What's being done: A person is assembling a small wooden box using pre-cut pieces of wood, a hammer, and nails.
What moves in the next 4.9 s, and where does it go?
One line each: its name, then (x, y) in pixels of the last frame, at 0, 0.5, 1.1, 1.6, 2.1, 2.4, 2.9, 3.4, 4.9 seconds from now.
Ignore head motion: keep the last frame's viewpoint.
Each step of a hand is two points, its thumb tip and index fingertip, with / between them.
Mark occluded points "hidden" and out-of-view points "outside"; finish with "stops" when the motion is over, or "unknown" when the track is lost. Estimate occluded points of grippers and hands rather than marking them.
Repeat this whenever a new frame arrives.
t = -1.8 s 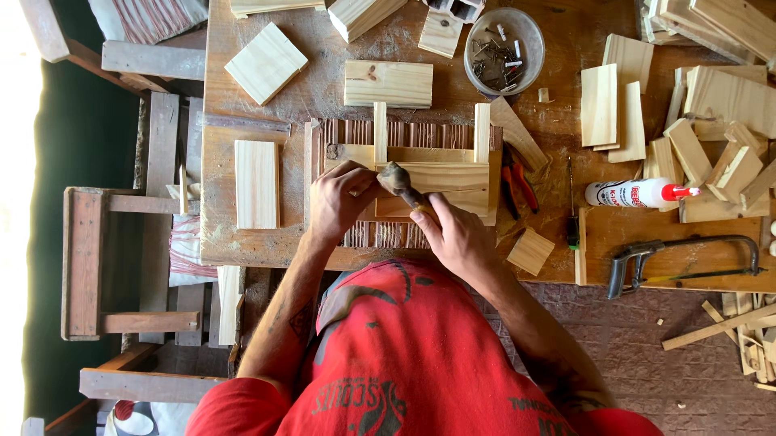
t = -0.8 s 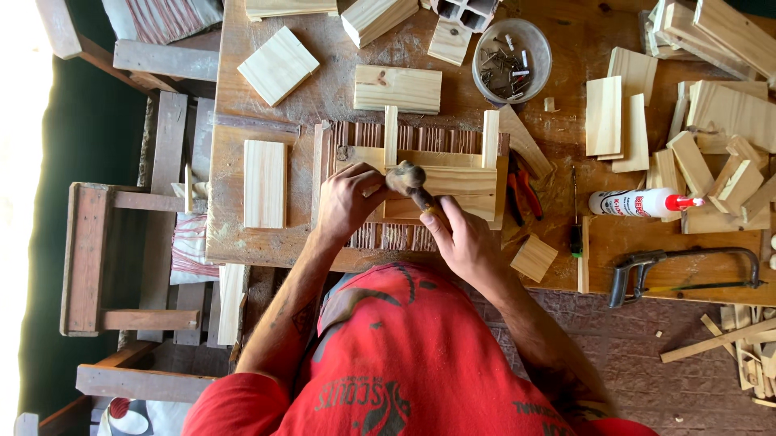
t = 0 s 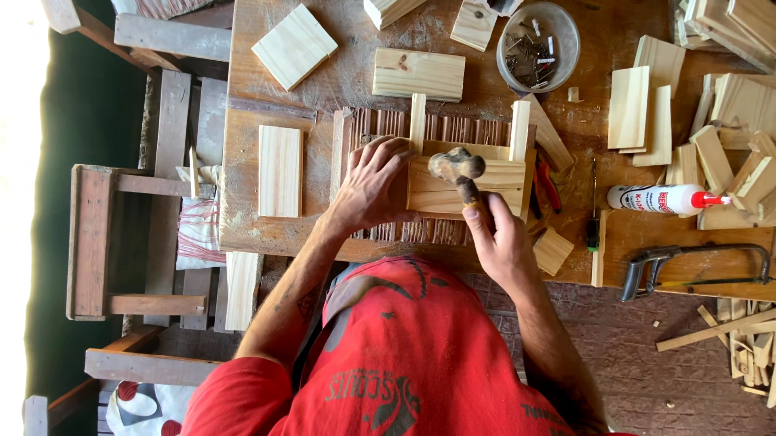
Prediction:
hammer with yellow handle: (469, 194) (455, 193) (485, 190) (566, 179) (537, 188) (524, 189) (559, 161) (556, 108) (552, 108)
right hand: (472, 209)/(472, 209) (455, 209)/(463, 208) (483, 206)/(488, 202) (566, 196)/(554, 194) (536, 205)/(528, 197) (523, 206)/(516, 198) (532, 170)/(547, 175) (524, 123)/(537, 102) (524, 119)/(534, 116)

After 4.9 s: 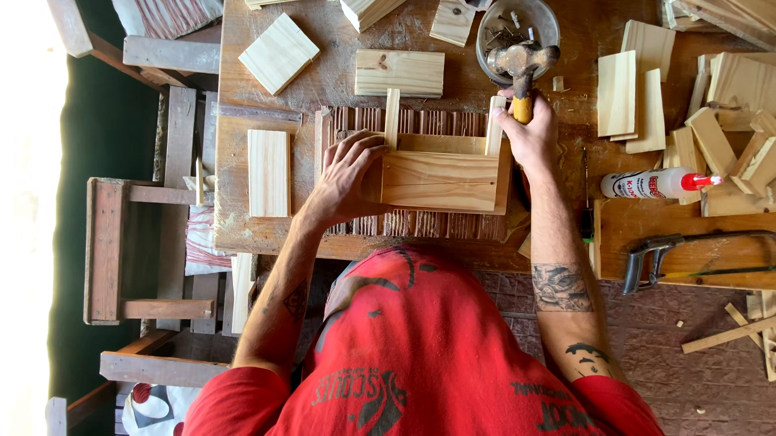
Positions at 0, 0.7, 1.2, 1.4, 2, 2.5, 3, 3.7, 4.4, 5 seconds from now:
hammer with yellow handle: (523, 94) (524, 92) (521, 92) (521, 97) (476, 144) (443, 185) (417, 187) (410, 194) (406, 193) (426, 182)
left hand: (391, 212)/(388, 149) (391, 213)/(388, 151) (393, 214)/(388, 149) (392, 217)/(387, 148) (379, 223)/(376, 143) (386, 213)/(384, 150) stops
right hand: (496, 108)/(506, 104) (499, 106)/(507, 93) (496, 106)/(504, 92) (503, 107)/(517, 105) (459, 160)/(472, 170) (435, 200)/(443, 205) (408, 199)/(424, 200) (402, 205)/(420, 202) (392, 207)/(417, 206) (416, 198)/(434, 206)

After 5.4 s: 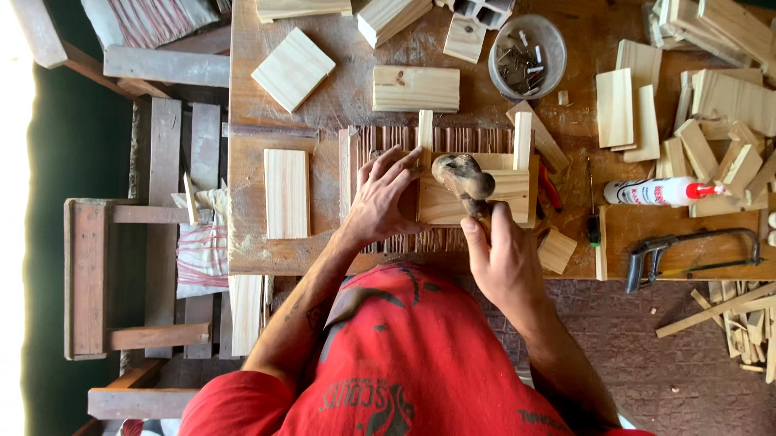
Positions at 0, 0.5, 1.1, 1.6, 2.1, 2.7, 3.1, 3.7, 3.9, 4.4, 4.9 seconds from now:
hammer with yellow handle: (477, 208) (458, 212) (496, 214) (469, 214) (482, 210) (464, 218) (468, 210) (473, 209) (474, 210) (466, 214) (463, 214)
right hand: (470, 222)/(481, 224) (453, 226)/(465, 223) (477, 238)/(491, 229) (474, 238)/(480, 246) (487, 229)/(489, 243) (468, 240)/(479, 249) (478, 231)/(484, 245) (482, 230)/(485, 242) (483, 229)/(490, 241) (473, 232)/(476, 244) (472, 235)/(474, 247)

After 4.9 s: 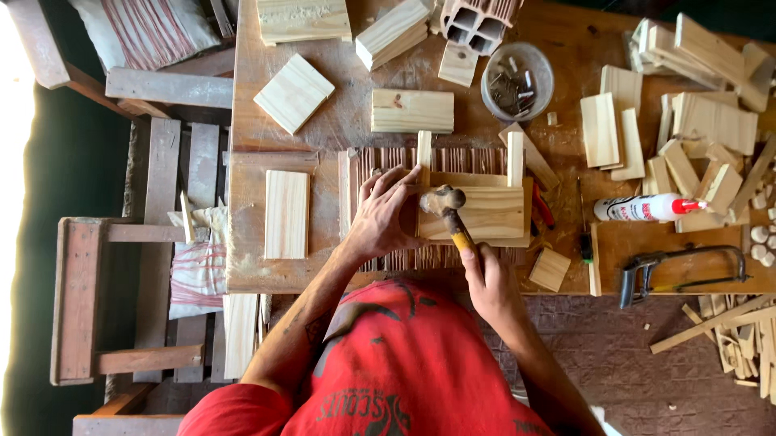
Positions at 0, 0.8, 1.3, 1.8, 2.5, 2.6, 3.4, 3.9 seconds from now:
hammer with yellow handle: (458, 230) (469, 225) (458, 235) (471, 225) (467, 230) (482, 231) (458, 234) (555, 229)
left hand: (427, 249)/(421, 189) (425, 247)/(420, 188) (426, 247)/(423, 188) (425, 245)/(421, 188) (424, 245)/(422, 187) (424, 244)/(422, 187) (424, 246)/(422, 189) (418, 256)/(413, 172)
right hand: (467, 251)/(470, 263) (477, 243)/(474, 255) (461, 253)/(468, 260) (479, 242)/(478, 255) (476, 244)/(478, 256) (483, 247)/(478, 255) (466, 249)/(468, 261) (566, 247)/(546, 261)

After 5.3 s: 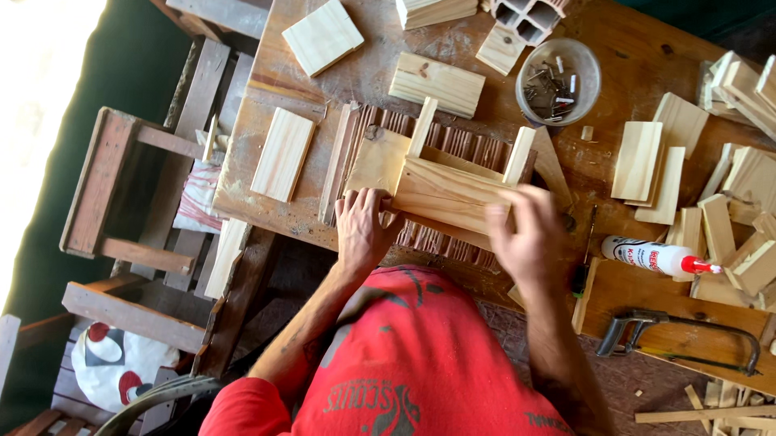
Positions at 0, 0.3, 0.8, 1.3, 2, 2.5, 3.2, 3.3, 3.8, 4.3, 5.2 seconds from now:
partly assembled wooden box: (456, 187) (457, 186) (454, 184) (453, 184) (445, 196) (452, 196) (451, 194) (451, 194) (444, 196) stops
rectangular striped pine board: (283, 154) (283, 154) (283, 154) (283, 154) (283, 154) (283, 154) (283, 154) (283, 154) (283, 154) (283, 154) (283, 123)
left hand: (403, 216)/(389, 197) (401, 213)/(388, 207) (401, 209)/(387, 209) (399, 210)/(389, 211) (383, 162)/(409, 179) (393, 162)/(418, 170) (375, 168)/(386, 153) (374, 167)/(384, 151) (390, 217)/(401, 159) (284, 112)/(290, 97) (261, 128)/(304, 109)
right hand: (496, 205)/(503, 192) (410, 217)/(422, 161) (403, 216)/(421, 156) (400, 216)/(421, 156) (397, 241)/(405, 179) (404, 235)/(410, 178) (468, 196)/(480, 163) (527, 183)/(532, 164) (479, 244)/(498, 215) (532, 233)/(531, 221) (606, 262)/(602, 254)

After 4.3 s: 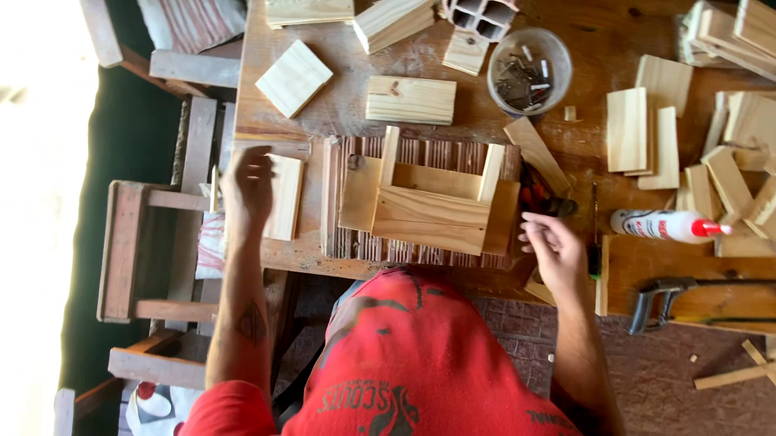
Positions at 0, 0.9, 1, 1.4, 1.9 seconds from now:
rectangular striped pine board: (279, 196) (265, 175) (272, 174) (324, 187) (352, 189)
left hand: (267, 161)/(270, 145) (245, 186)/(283, 156) (268, 184)/(295, 171) (329, 201)/(310, 182) (339, 210)/(351, 208)
right hand: (530, 228)/(527, 216) (613, 241)/(608, 233) (636, 257)/(631, 251) (672, 273)/(707, 283) (618, 223)/(680, 227)

